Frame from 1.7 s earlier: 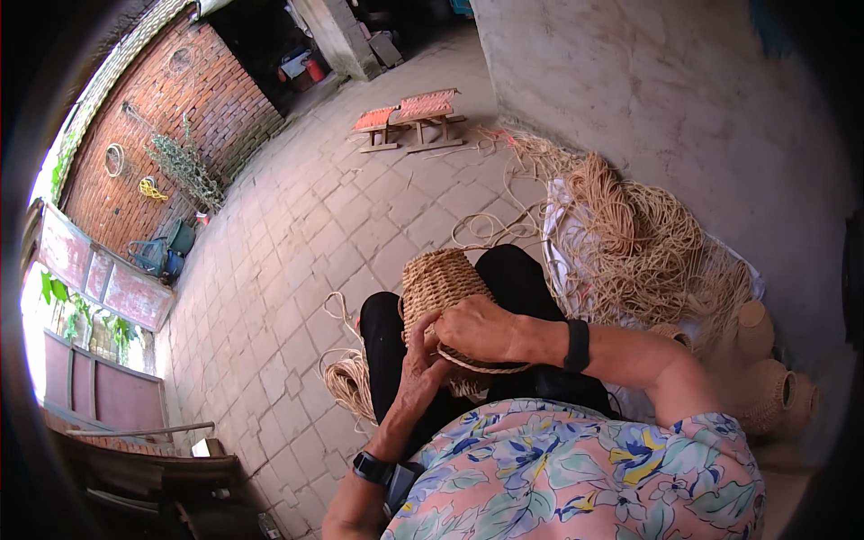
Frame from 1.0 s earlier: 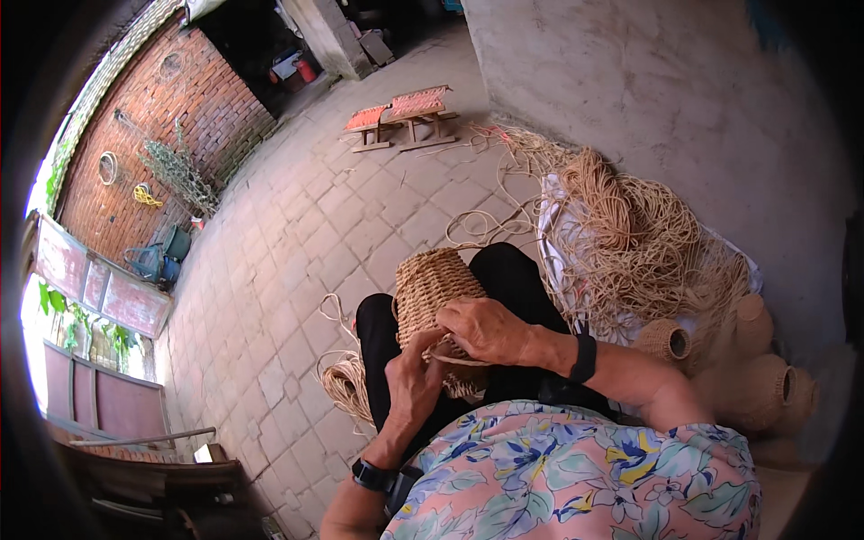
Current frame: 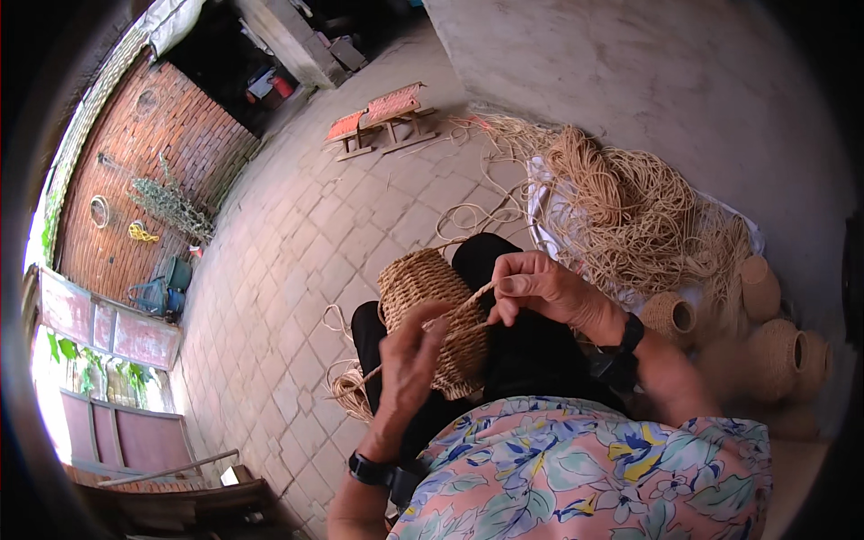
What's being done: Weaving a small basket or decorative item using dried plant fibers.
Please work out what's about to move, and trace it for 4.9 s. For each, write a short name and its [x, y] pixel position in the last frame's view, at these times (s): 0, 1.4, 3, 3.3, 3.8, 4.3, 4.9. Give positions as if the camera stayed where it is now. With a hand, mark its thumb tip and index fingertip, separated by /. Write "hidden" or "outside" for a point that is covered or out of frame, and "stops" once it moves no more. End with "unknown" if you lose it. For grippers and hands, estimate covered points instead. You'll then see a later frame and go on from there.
twisted straw rope strand: [466, 305] [434, 343] [403, 357] [393, 359] [491, 306] [492, 299] [478, 320]
left hand: [442, 324]/[444, 311] [414, 353]/[407, 350] [465, 361]/[452, 310] [458, 364]/[438, 314] [376, 364]/[362, 348] [427, 377]/[423, 367] [461, 352]/[437, 314]
right hand: [500, 286]/[501, 298] [454, 330]/[461, 325] [472, 335]/[471, 330] [461, 337]/[459, 331] [532, 284]/[531, 278] [524, 279]/[529, 278] [479, 325]/[480, 310]

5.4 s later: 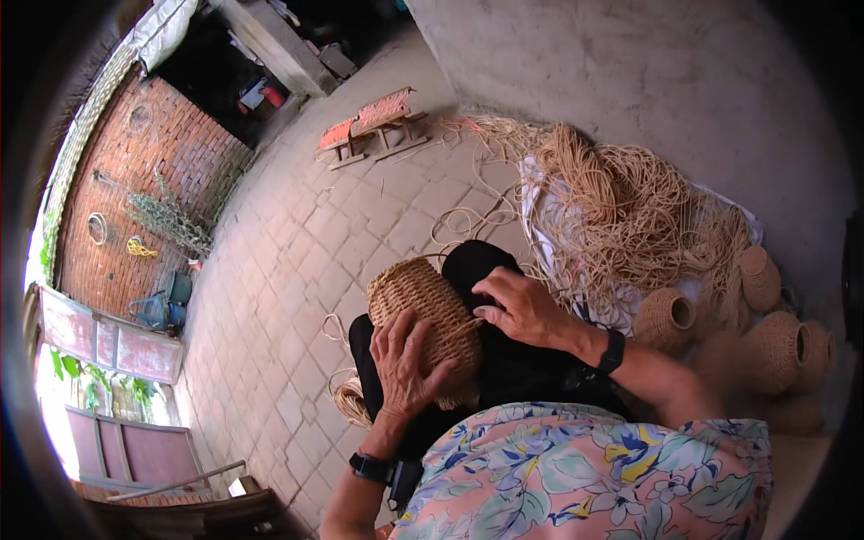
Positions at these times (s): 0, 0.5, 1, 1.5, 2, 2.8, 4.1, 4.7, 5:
woven vase-shaped basket: [425, 328] [426, 333] [418, 338] [426, 344] [408, 359] [421, 335] [423, 338] [428, 338] [422, 344]
twisted straw rope strand: [473, 323] [465, 320] [477, 318] [482, 352] [481, 381] [475, 340] [474, 343] [500, 308] [526, 281]
left hand: [450, 361]/[424, 323] [437, 321]/[443, 309] [367, 269]/[366, 262] [390, 316]/[380, 297] [347, 358]/[342, 339] [356, 285]/[367, 280] [346, 277]/[361, 275] [359, 275]/[369, 277] [354, 288]/[367, 288]
right hand: [481, 307]/[491, 302] [480, 336]/[481, 330] [489, 283]/[493, 280] [491, 309]/[479, 303] [475, 328]/[460, 316] [479, 315]/[474, 305] [505, 329]/[509, 335] [596, 248]/[597, 248] [641, 216]/[644, 219]

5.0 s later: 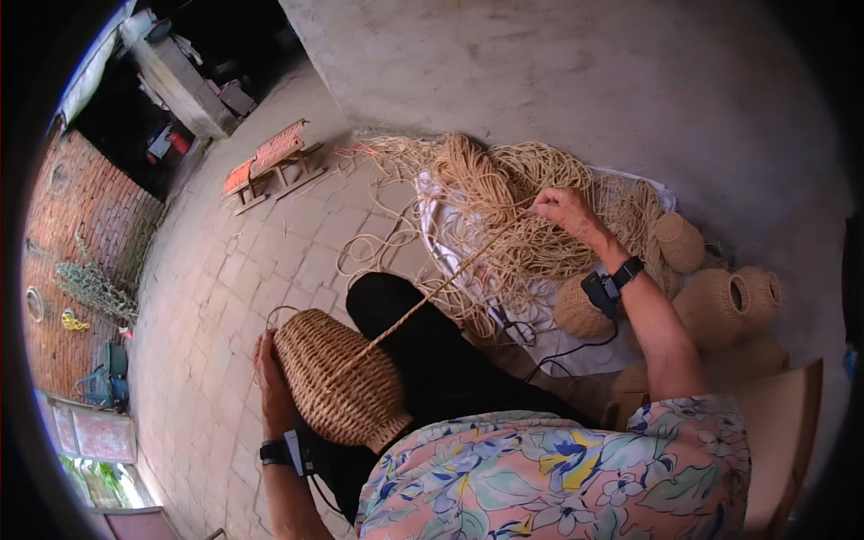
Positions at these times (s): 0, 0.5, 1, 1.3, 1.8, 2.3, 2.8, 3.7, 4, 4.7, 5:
coiled bundle of straw rope: hidden [286, 470] [286, 470] [286, 470] [286, 470] [286, 470] [317, 464] [189, 468] [225, 463] [272, 450] [272, 450]
twisted straw rope strand: [429, 297] [402, 340] [367, 365] [368, 342] hidden hidden hidden hidden hidden hidden hidden
left hand: [266, 335]/[279, 333] [271, 332]/[282, 324] [266, 349]/[270, 332] [287, 458]/[288, 451] [375, 516]/[374, 511] [409, 493]/[411, 492] [397, 430]/[414, 433] [184, 494]/[181, 483] [248, 472]/[242, 471] [393, 451]/[385, 439] [396, 447]/[392, 437]
right hand: [535, 209]/[539, 211] [414, 320]/[407, 293] [382, 351]/[401, 358] [390, 330]/[406, 335] [363, 277]/[374, 278] [375, 282]/[382, 286] [396, 298]/[400, 297] [413, 279]/[415, 276] [406, 288]/[408, 282] [397, 306]/[398, 302] [396, 311]/[394, 308]

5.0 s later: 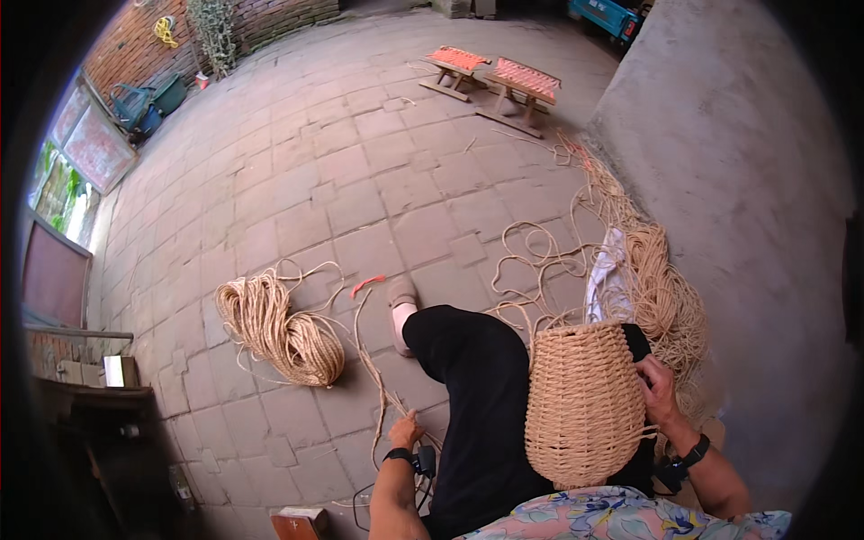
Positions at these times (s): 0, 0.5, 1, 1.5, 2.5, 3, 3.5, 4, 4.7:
long twisted straw rope strand: [379, 389] [379, 389] [379, 389] [379, 389] [382, 414] [335, 394] [239, 292] [391, 235] [590, 310]
left hand: [416, 425]/[415, 412] [397, 441]/[388, 431] [406, 445]/[403, 442] [413, 448]/[410, 441] [402, 451]/[400, 451] [325, 438]/[328, 426] [251, 403]/[262, 376] [371, 381]/[392, 318] [582, 366]/[577, 348]
right hand: [636, 378]/[636, 373] [641, 367]/[641, 365] [646, 372]/[639, 348] [656, 360]/[643, 344] [658, 382]/[643, 364] [685, 340]/[682, 340] [620, 399]/[617, 393] [620, 386]/[578, 345] [694, 413]/[673, 351]

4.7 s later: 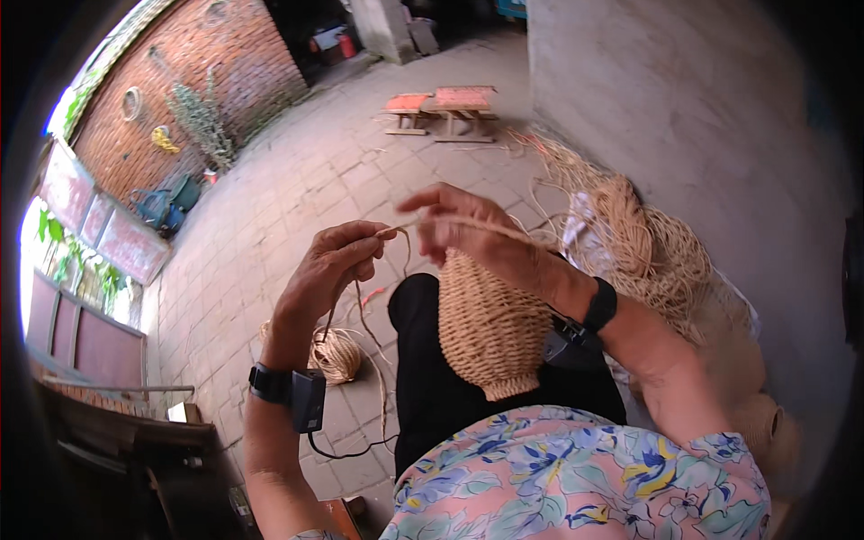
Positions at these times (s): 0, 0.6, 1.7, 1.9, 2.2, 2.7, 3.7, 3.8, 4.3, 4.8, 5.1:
long twisted straw rope strand: [419, 223] [513, 217] [563, 281] [566, 282] [555, 284] [472, 309] [519, 314] [517, 313] [500, 344] [486, 349] [484, 354]
left hand: [375, 236]/[390, 236] [343, 255]/[351, 270] [401, 304]/[397, 323] [406, 312]/[402, 332] [405, 305]/[406, 313] [440, 250]/[432, 240] [495, 325]/[493, 317] [490, 325]/[488, 319] [444, 344]/[439, 340] [426, 338]/[424, 334] [420, 346]/[416, 338]
right hand: [430, 230]/[409, 205] [683, 195]/[676, 196] [716, 256]/[710, 256] [713, 259]/[708, 255] [739, 250]/[737, 247] [592, 268]/[586, 260] [546, 271]/[543, 264] [533, 276]/[529, 272] [531, 281]/[528, 269] [551, 348]/[563, 338] [561, 345]/[566, 338]

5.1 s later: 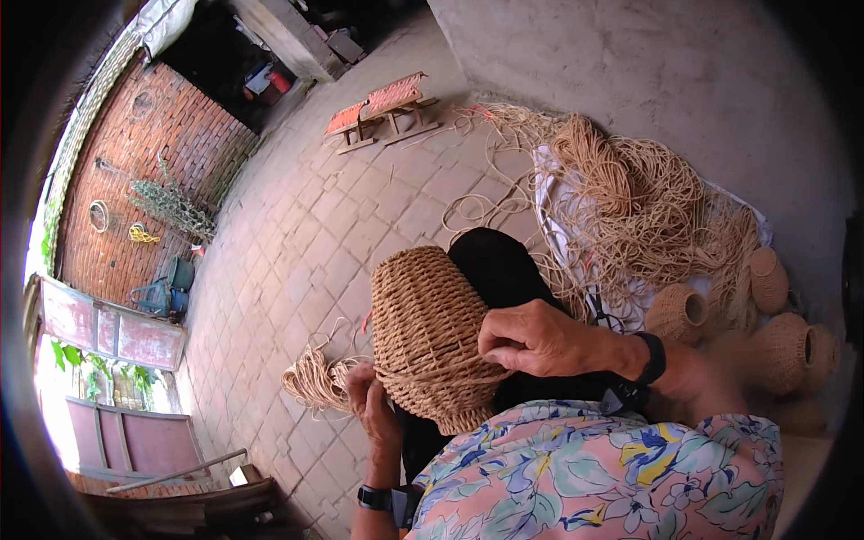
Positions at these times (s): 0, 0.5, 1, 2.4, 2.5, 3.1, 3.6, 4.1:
woven vase-shaped basket: [435, 339] [431, 343] [427, 341] [460, 319] [462, 318] [459, 323] [437, 322] [431, 325]
twisted straw rope strand: [479, 381] [479, 381] [479, 381] [480, 434] [478, 435] [427, 431] [491, 404] [518, 402]
long twisted straw rope strand: [445, 370] [451, 356] [446, 351] [495, 333] [494, 322] [507, 359] [513, 300] [530, 272]
left hand: [378, 380]/[372, 373] [375, 389]/[370, 384] [363, 395]/[369, 385] [381, 342]/[389, 322] [383, 343]/[390, 322] [390, 351]/[389, 325] [366, 340]/[382, 320] [361, 339]/[385, 317]
right hand: [495, 360]/[498, 352] [504, 335]/[505, 326] [485, 329]/[484, 317] [515, 349]/[518, 339] [519, 345]/[514, 336] [536, 380]/[515, 383] [557, 275]/[557, 273] [637, 200]/[636, 204]

